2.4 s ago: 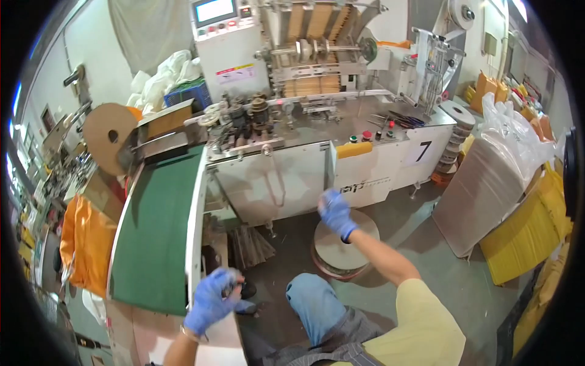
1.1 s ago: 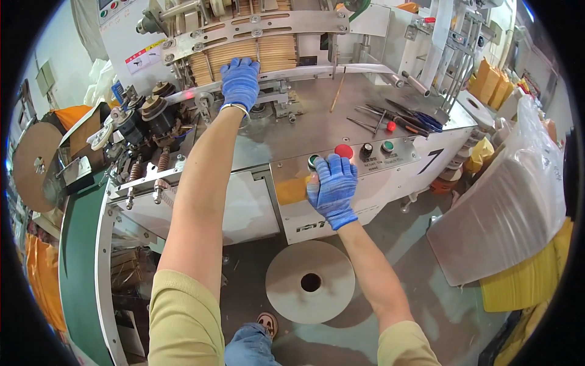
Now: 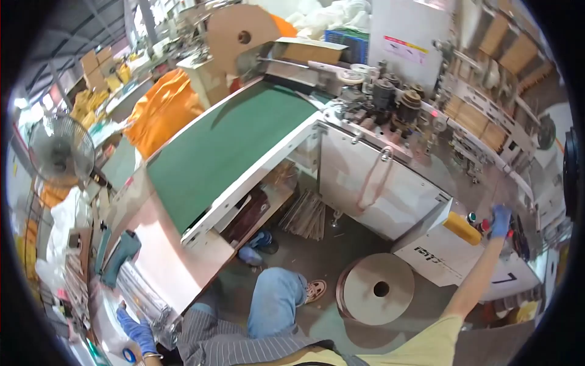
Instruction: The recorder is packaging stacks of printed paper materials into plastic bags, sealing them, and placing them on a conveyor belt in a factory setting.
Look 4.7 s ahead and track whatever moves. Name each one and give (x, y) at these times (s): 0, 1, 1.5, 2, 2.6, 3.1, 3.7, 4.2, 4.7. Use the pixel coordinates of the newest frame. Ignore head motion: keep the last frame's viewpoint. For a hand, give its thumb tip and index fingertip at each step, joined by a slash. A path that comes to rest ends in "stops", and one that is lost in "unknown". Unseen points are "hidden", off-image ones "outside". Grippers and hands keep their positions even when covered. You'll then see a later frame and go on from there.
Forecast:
clear bag of wrapped chopsticks: (146, 300) (146, 300) (146, 300) (148, 305) (133, 302) (137, 306) (161, 332) (93, 306) (155, 275)
wrapped chopstick packet: (306, 99) (306, 99) (280, 106) (251, 115) (167, 313) (186, 328) hidden hidden hidden
left hand: (139, 312)/(123, 301) (165, 309)/(152, 294) (166, 317)/(153, 303) (162, 336)/(159, 335) (151, 315)/(151, 315) (161, 330)/(158, 329) outside (77, 296)/(79, 297) (144, 260)/(145, 257)
right hand: (493, 208)/(493, 212) (189, 189)/(196, 178) (272, 132)/(287, 126) (263, 118)/(261, 114) (182, 311)/(174, 300) (159, 303)/(165, 308) (202, 342)/(201, 342) (94, 296)/(78, 284) (104, 225)/(107, 221)

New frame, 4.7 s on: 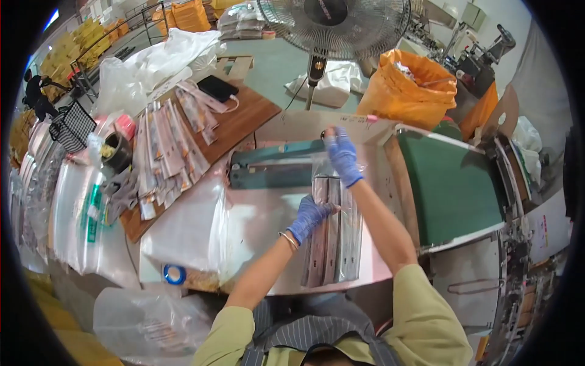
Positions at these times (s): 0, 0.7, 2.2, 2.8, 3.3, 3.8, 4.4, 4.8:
clear bag of wrapped chopsticks: (334, 229) (361, 199) stops
bundle of wrapped chopsticks: hidden hidden hidden (496, 183) (496, 183) (477, 174) (483, 178) (476, 182)
small clear plastic bag: (190, 224) (190, 224) (192, 227) (231, 217) (222, 216) stops
left hand: (338, 207)/(331, 198) (258, 249)/(249, 233) (236, 238)/(230, 222) (212, 254)/(200, 226) (348, 266)/(356, 236) (447, 193)/(452, 178) (439, 192)/(446, 164) (453, 199)/(459, 168)
right hand: (328, 131)/(332, 128) (326, 145)/(327, 143) (253, 257)/(255, 254) (261, 202)/(273, 172) (445, 229)/(447, 225) (483, 170)/(482, 167) (483, 211)/(481, 199) (495, 223)/(496, 219)

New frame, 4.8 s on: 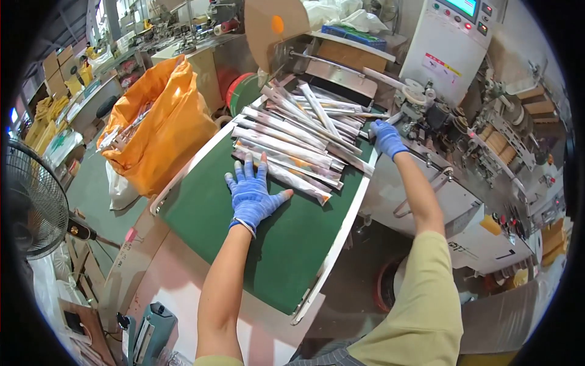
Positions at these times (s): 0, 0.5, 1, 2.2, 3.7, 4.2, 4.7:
bundle of wrapped chopsticks: (300, 142) (291, 152) (280, 167) (264, 198) (273, 194) (204, 299) outside
bare wooden chopstick: (367, 115) (373, 125) (368, 157) hidden hidden hidden hidden
left hand: (291, 193)/(263, 153) (285, 198)/(257, 156) (267, 188)/(232, 160) (248, 191)/(209, 181) (270, 207)/(219, 193) (188, 275)/(183, 255) outside/(159, 340)
right hand: (378, 132)/(374, 126) (317, 118)/(328, 111) (394, 144)/(394, 145) (330, 236)/(356, 217) (311, 110)/(318, 106) (189, 263)/(194, 250) outside/(188, 315)

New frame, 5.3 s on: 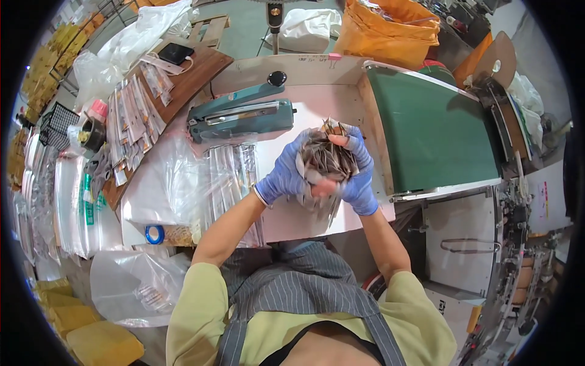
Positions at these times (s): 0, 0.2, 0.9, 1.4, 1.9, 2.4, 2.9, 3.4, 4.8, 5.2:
clear bag of wrapped chopsticks: (235, 188) (235, 188) (235, 188) (235, 188) (235, 188) (235, 188) (235, 188) (235, 188) (241, 230) (150, 253)
bundle of wrapped chopsticks: (326, 165) (292, 221) (257, 268) (285, 236) (265, 225) (281, 175) (293, 151) (266, 173) (253, 219) (144, 229)
small clear plastic bag: (178, 181) (178, 181) (194, 191) (280, 167) (287, 196) (269, 157) (292, 141) (270, 167) (253, 212) (155, 201)
left hand: (323, 194)/(317, 123) (301, 189)/(319, 175) (201, 247)/(202, 232) (269, 206)/(284, 206) (247, 208)/(243, 187) (227, 110)/(230, 115) (298, 179)/(292, 147) (254, 150)/(260, 149) (241, 228)/(219, 206) (133, 272)/(124, 255)
right hand: (317, 186)/(335, 134) (298, 174)/(296, 142) (207, 216)/(202, 216) (300, 184)/(302, 172) (318, 228)/(316, 210) (313, 147)/(328, 121) (286, 98)/(297, 102) (249, 58)/(254, 51) (259, 242)/(264, 226) (196, 270)/(192, 248)

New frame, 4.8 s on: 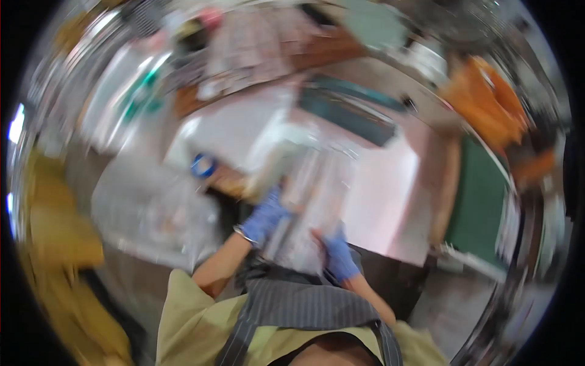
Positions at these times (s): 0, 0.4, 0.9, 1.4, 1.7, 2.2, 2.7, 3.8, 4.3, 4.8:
clear bag of wrapped chopsticks: (297, 210) (181, 225) (149, 267) (85, 280) (115, 263) (87, 232) (156, 251) hidden hidden hidden
bundle of wrapped chopsticks: (314, 206) (223, 163) (164, 244) (99, 213) (131, 222) (105, 173) (170, 242) hidden hidden hidden
small clear plastic bag: (314, 199) (223, 156) (161, 242) (97, 212) (126, 219) (105, 171) (169, 240) hidden hidden hidden
large clear plastic sack: (154, 210) (154, 210) (167, 250) (176, 256) (170, 260) (173, 260) (176, 244) (145, 238) (142, 220) (134, 223)
small clear plastic bag: (242, 124) (242, 124) (242, 124) (242, 124) (242, 124) (242, 124) (242, 124) (242, 124) (242, 124) (238, 135)
left hand: (298, 209)/(282, 178) (170, 201)/(168, 178) (123, 251)/(116, 230) (117, 247)/(116, 236) (119, 251)/(116, 226) (119, 261)/(113, 230) (127, 257)/(118, 238) (82, 230)/(84, 231) (76, 207)/(70, 201) (231, 139)/(229, 132)
right hand: (312, 231)/(319, 218) (251, 232)/(257, 207) (193, 258)/(172, 220) (138, 254)/(114, 211) (168, 252)/(149, 218) (148, 250)/(131, 223) (191, 256)/(179, 234) (173, 236)/(175, 231) (165, 203)/(167, 194) (287, 215)/(287, 213)

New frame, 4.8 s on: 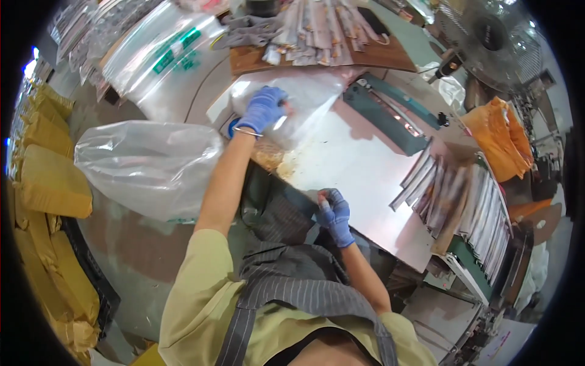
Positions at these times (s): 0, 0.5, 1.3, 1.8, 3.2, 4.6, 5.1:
small clear plastic bag: (292, 105) (322, 116) (310, 94) (309, 95) (308, 110) (323, 95) (316, 93)
left hand: (287, 106)/(286, 99) (312, 116)/(306, 112) (324, 121)/(325, 113) (334, 118)/(323, 112) (304, 144)/(300, 122) (338, 132)/(333, 126) (337, 133)/(324, 127)
right hand: (321, 195)/(321, 193) (357, 147)/(355, 150) (338, 123)/(327, 118) (326, 133)/(327, 132) (349, 144)/(342, 145) (346, 122)/(343, 128) (352, 127)/(344, 131)

